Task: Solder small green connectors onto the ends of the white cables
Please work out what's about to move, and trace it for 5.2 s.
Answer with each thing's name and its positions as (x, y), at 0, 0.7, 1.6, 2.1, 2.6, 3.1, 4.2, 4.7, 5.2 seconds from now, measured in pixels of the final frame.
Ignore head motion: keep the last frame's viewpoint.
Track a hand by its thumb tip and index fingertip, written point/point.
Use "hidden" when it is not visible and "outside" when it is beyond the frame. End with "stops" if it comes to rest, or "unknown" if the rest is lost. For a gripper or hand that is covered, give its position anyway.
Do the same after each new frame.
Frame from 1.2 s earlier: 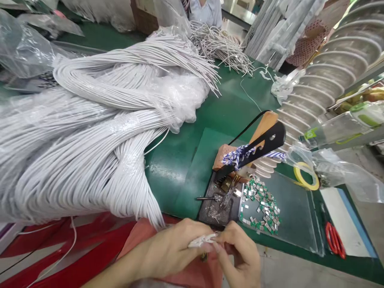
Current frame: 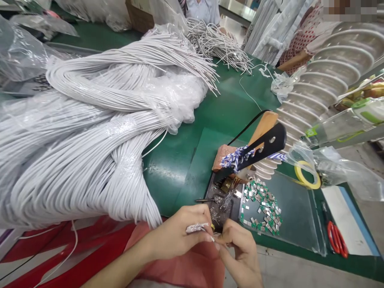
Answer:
bunch of white cable ends: (197, 229) (197, 223) (195, 219) (199, 220) (201, 217) (199, 215) (200, 216) (199, 218) (195, 215)
left hand: (214, 236)/(214, 243) (213, 227)/(214, 237) (210, 221)/(207, 233) (210, 216)/(211, 227) (213, 212)/(211, 224) (212, 212)/(212, 224) (212, 212)/(212, 225) (211, 214)/(210, 227) (211, 217)/(211, 227)
right hand: (218, 240)/(217, 254) (249, 212)/(251, 217) (216, 230)/(216, 222) (236, 227)/(231, 224) (223, 221)/(223, 226) (222, 221)/(222, 226) (221, 221)/(216, 233) (220, 224)/(219, 240) (221, 220)/(218, 222)

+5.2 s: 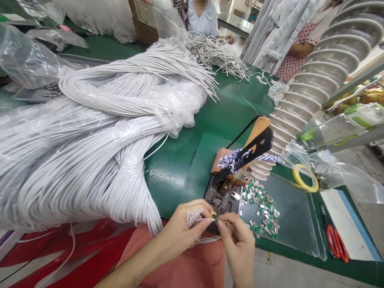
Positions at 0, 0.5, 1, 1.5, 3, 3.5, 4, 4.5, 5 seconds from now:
bunch of white cable ends: (194, 217) (199, 221) (195, 217) (197, 215) hidden hidden (190, 245) (190, 226) (192, 233)
right hand: (220, 222)/(217, 224) (224, 222)/(227, 226) (228, 227)/(226, 230) (222, 223)/(221, 228) unknown

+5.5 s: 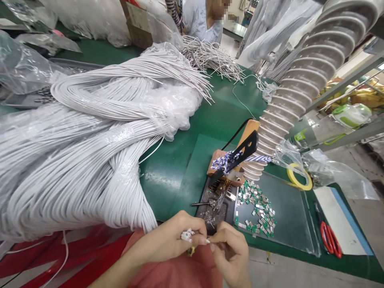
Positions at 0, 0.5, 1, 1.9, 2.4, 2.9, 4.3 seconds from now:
bunch of white cable ends: (188, 235) (187, 233) (187, 231) (188, 231) (191, 226) (192, 228) (196, 225)
small green connector: hidden hidden hidden (230, 232) (212, 223) stops
left hand: (207, 240)/(201, 250) (206, 242)/(202, 248) (207, 239)/(205, 246) (209, 232)/(207, 243) (207, 222)/(205, 235) (205, 222)/(202, 235) (206, 219)/(203, 232)
right hand: (211, 244)/(209, 253) (211, 239)/(208, 247) (211, 239)/(209, 250) (236, 233)/(235, 228) (213, 230)/(212, 225) (213, 232)/(210, 229) (220, 225)/(220, 230)

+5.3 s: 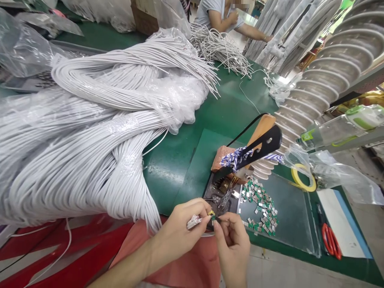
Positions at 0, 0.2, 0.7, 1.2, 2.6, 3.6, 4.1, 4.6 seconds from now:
bunch of white cable ends: (194, 222) (193, 221) (196, 222) (195, 221) (195, 215) (184, 220) (185, 252) (186, 243)
small green connector: (214, 221) (214, 218) (217, 220) (216, 221) (216, 216) (206, 217) (211, 250) (210, 250)
left hand: (208, 216)/(205, 229) (209, 216)/(209, 229) (209, 217)/(203, 233) (210, 219)/(208, 232) (212, 212)/(211, 225) (201, 217)/(197, 231) (206, 249)/(195, 270) (209, 248)/(196, 263)
right hand: (217, 223)/(219, 223) (217, 219)/(215, 222) (217, 223)/(214, 221) (215, 224)/(212, 220) (221, 220)/(219, 223) (223, 230)/(222, 235) (216, 249)/(208, 252) (214, 255)/(206, 262)

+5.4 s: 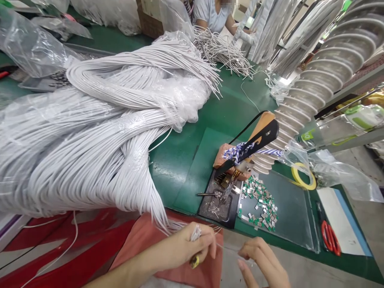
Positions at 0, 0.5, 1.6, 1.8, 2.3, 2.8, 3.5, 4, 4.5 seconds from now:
bunch of white cable ends: (196, 234) (197, 252) (194, 219) (194, 218) stops
pile of small green connectors: (258, 203) (258, 203) (258, 203) (258, 203) (250, 198) (253, 203) (253, 204) (249, 197) (249, 194)
left hand: (220, 235)/(213, 259) (216, 263)/(208, 268) (212, 224)/(216, 229) (211, 223)/(217, 228) (212, 220)/(217, 227) stops
right hand: (241, 256)/(239, 260) (215, 250)/(214, 258) (227, 222)/(224, 228) (262, 201)/(258, 202) (258, 198)/(255, 188) (274, 197)/(270, 189) (269, 215)/(265, 201) (255, 213)/(252, 200) (253, 216)/(250, 202)

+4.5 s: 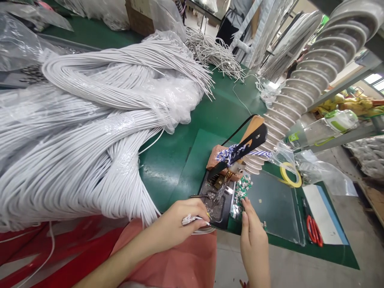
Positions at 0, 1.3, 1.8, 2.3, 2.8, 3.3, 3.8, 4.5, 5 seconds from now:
small green connector: hidden hidden hidden hidden hidden (240, 208) (228, 216) (207, 219) (205, 224)
left hand: (206, 221)/(211, 228) (205, 220)/(209, 228) (205, 220)/(209, 227) (206, 220)/(208, 227) (205, 220)/(207, 228) (205, 220)/(207, 228) (206, 218)/(204, 229) (204, 216)/(201, 227) (201, 216)/(198, 226)
right hand: (245, 216)/(242, 202) (247, 190)/(243, 180) (243, 200)/(239, 189) (258, 210)/(249, 197) (242, 208)/(243, 215) (242, 206)/(244, 214) (231, 219)/(230, 217) (208, 225)/(208, 221) (242, 229)/(235, 243)

